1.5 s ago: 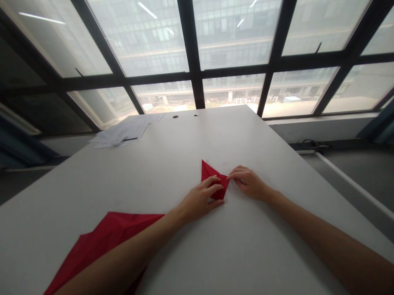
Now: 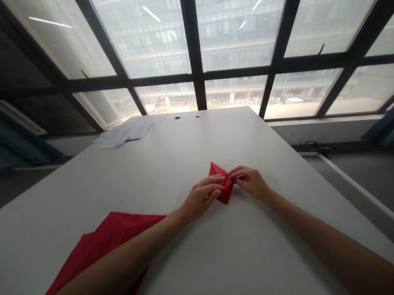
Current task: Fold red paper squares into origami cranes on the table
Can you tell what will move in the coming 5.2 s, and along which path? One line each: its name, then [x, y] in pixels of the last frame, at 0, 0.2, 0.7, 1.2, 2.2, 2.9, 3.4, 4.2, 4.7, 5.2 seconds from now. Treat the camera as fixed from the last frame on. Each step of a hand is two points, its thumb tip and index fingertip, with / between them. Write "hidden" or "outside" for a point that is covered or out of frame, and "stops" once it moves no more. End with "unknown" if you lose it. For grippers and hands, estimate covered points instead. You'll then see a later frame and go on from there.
folded red origami paper: [222, 182] [221, 179] [213, 178] [224, 184] [221, 186] [222, 185] [222, 185] [225, 199] [225, 200] [224, 204]
left hand: [220, 192]/[226, 188] [228, 206]/[230, 178] [205, 173]/[212, 170] [222, 195]/[229, 188] [218, 190]/[221, 182] [224, 198]/[226, 190] [224, 199]/[228, 188] [224, 198]/[227, 189] [224, 200]/[226, 191] [219, 194]/[224, 187]
right hand: [234, 179]/[229, 180] [235, 175]/[230, 175] [226, 184]/[225, 178] [235, 179]/[229, 172] [229, 187]/[228, 191] [237, 176]/[231, 173] [236, 183]/[232, 175] [235, 181]/[233, 170] [234, 176]/[231, 172] [230, 188]/[223, 188]

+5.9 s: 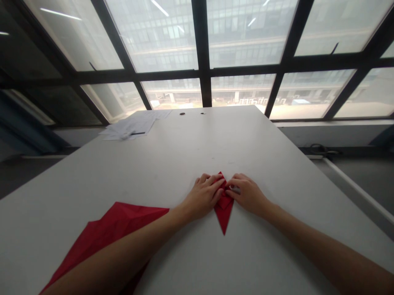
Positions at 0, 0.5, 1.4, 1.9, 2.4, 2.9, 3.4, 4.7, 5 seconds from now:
folded red origami paper: [223, 202] [222, 205] [219, 192] [219, 197] [223, 202] [225, 202] [225, 201] [223, 189] [223, 187]
left hand: [223, 190]/[227, 182] [224, 192]/[224, 178] [214, 185]/[212, 174] [212, 184]/[214, 179] [224, 192]/[226, 181] [227, 198]/[232, 186] [228, 200]/[232, 186] [220, 188]/[226, 186] [217, 186]/[222, 178]
right hand: [228, 190]/[227, 191] [227, 197]/[224, 195] [228, 190]/[220, 185] [227, 195]/[218, 188] [229, 188]/[224, 189] [232, 180]/[225, 177] [234, 179]/[229, 168] [229, 191]/[227, 173] [233, 187]/[228, 175]

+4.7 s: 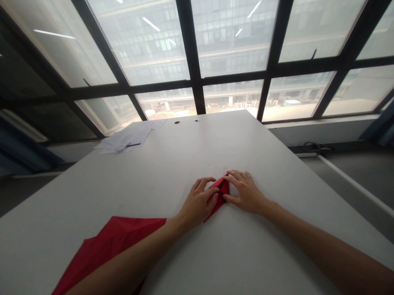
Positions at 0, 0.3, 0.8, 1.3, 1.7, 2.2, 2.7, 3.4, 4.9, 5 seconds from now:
folded red origami paper: [219, 194] [219, 193] [221, 189] [221, 186] [223, 181] [225, 179] [224, 178] [221, 184] [222, 198] [223, 199]
left hand: [216, 194]/[222, 191] [213, 192]/[218, 184] [213, 192]/[217, 184] [216, 194]/[219, 183] [216, 191]/[220, 189] [219, 197]/[221, 183] [217, 194]/[220, 182] [205, 182]/[206, 168] [211, 195]/[215, 198] [211, 196]/[216, 200]
right hand: [225, 196]/[223, 179] [229, 191]/[224, 180] [231, 184]/[228, 176] [233, 183]/[230, 182] [237, 178]/[237, 180] [235, 179]/[233, 178] [234, 181]/[230, 169] [235, 181]/[230, 174] [231, 182]/[224, 180] [231, 182]/[225, 183]

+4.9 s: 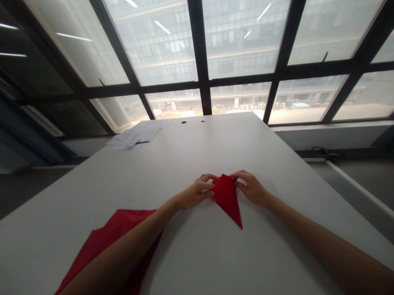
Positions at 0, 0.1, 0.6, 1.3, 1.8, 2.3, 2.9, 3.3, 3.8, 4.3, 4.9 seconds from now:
folded red origami paper: [227, 197] [227, 198] [230, 201] [232, 203] [230, 201] [223, 204] [217, 188] [219, 187] [220, 183] [224, 184] [225, 186]
left hand: [216, 193]/[220, 196] [216, 194]/[220, 197] [221, 193]/[221, 197] [221, 195]/[217, 196] [214, 185]/[210, 181] [211, 185]/[213, 179] [207, 181]/[204, 178] [215, 185]/[217, 188] [219, 192]/[220, 182] [222, 193]/[226, 186] [218, 187]/[223, 180]
right hand: [235, 182]/[229, 179] [236, 182]/[229, 182] [233, 184]/[229, 188] [235, 186]/[234, 189] [239, 182]/[238, 186] [232, 194]/[229, 188] [229, 195]/[225, 187] [225, 195]/[226, 189] [224, 194]/[226, 191] [230, 185]/[227, 182] [233, 182]/[233, 183]

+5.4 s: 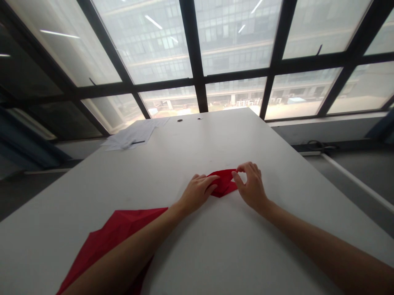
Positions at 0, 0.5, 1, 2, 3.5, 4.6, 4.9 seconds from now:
folded red origami paper: [223, 182] [221, 180] [220, 181] [222, 185] [220, 194] stops
left hand: [216, 185]/[220, 178] [216, 185]/[220, 179] [215, 185]/[219, 175] [218, 193]/[227, 183] [213, 183]/[217, 173] [216, 185]/[222, 176] [214, 182]/[220, 173]
right hand: [234, 173]/[237, 173] [224, 186]/[225, 189] [225, 183]/[229, 190] [229, 178]/[227, 183] [224, 189]/[221, 178] [230, 183]/[225, 184] [230, 175]/[224, 182]

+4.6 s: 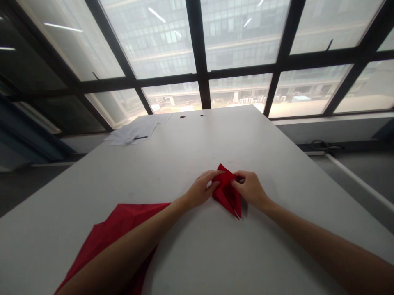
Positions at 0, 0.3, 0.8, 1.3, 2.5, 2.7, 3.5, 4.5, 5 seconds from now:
folded red origami paper: [227, 190] [224, 188] [222, 190] [222, 187] [224, 187] [222, 185] [220, 181] [222, 182] [223, 179]
left hand: [219, 182]/[225, 173] [216, 179]/[223, 170] [216, 177]/[223, 177] [216, 180]/[224, 173] [222, 184]/[227, 182] [216, 177]/[221, 176] [223, 188]/[228, 177] [223, 192]/[229, 183] [225, 192]/[235, 184]
right hand: [232, 180]/[228, 181] [233, 172]/[227, 179] [226, 184]/[224, 174] [226, 183]/[225, 172] [232, 180]/[225, 173] [231, 182]/[226, 174] [231, 179]/[226, 174] [234, 176]/[228, 172] [236, 178]/[227, 172]

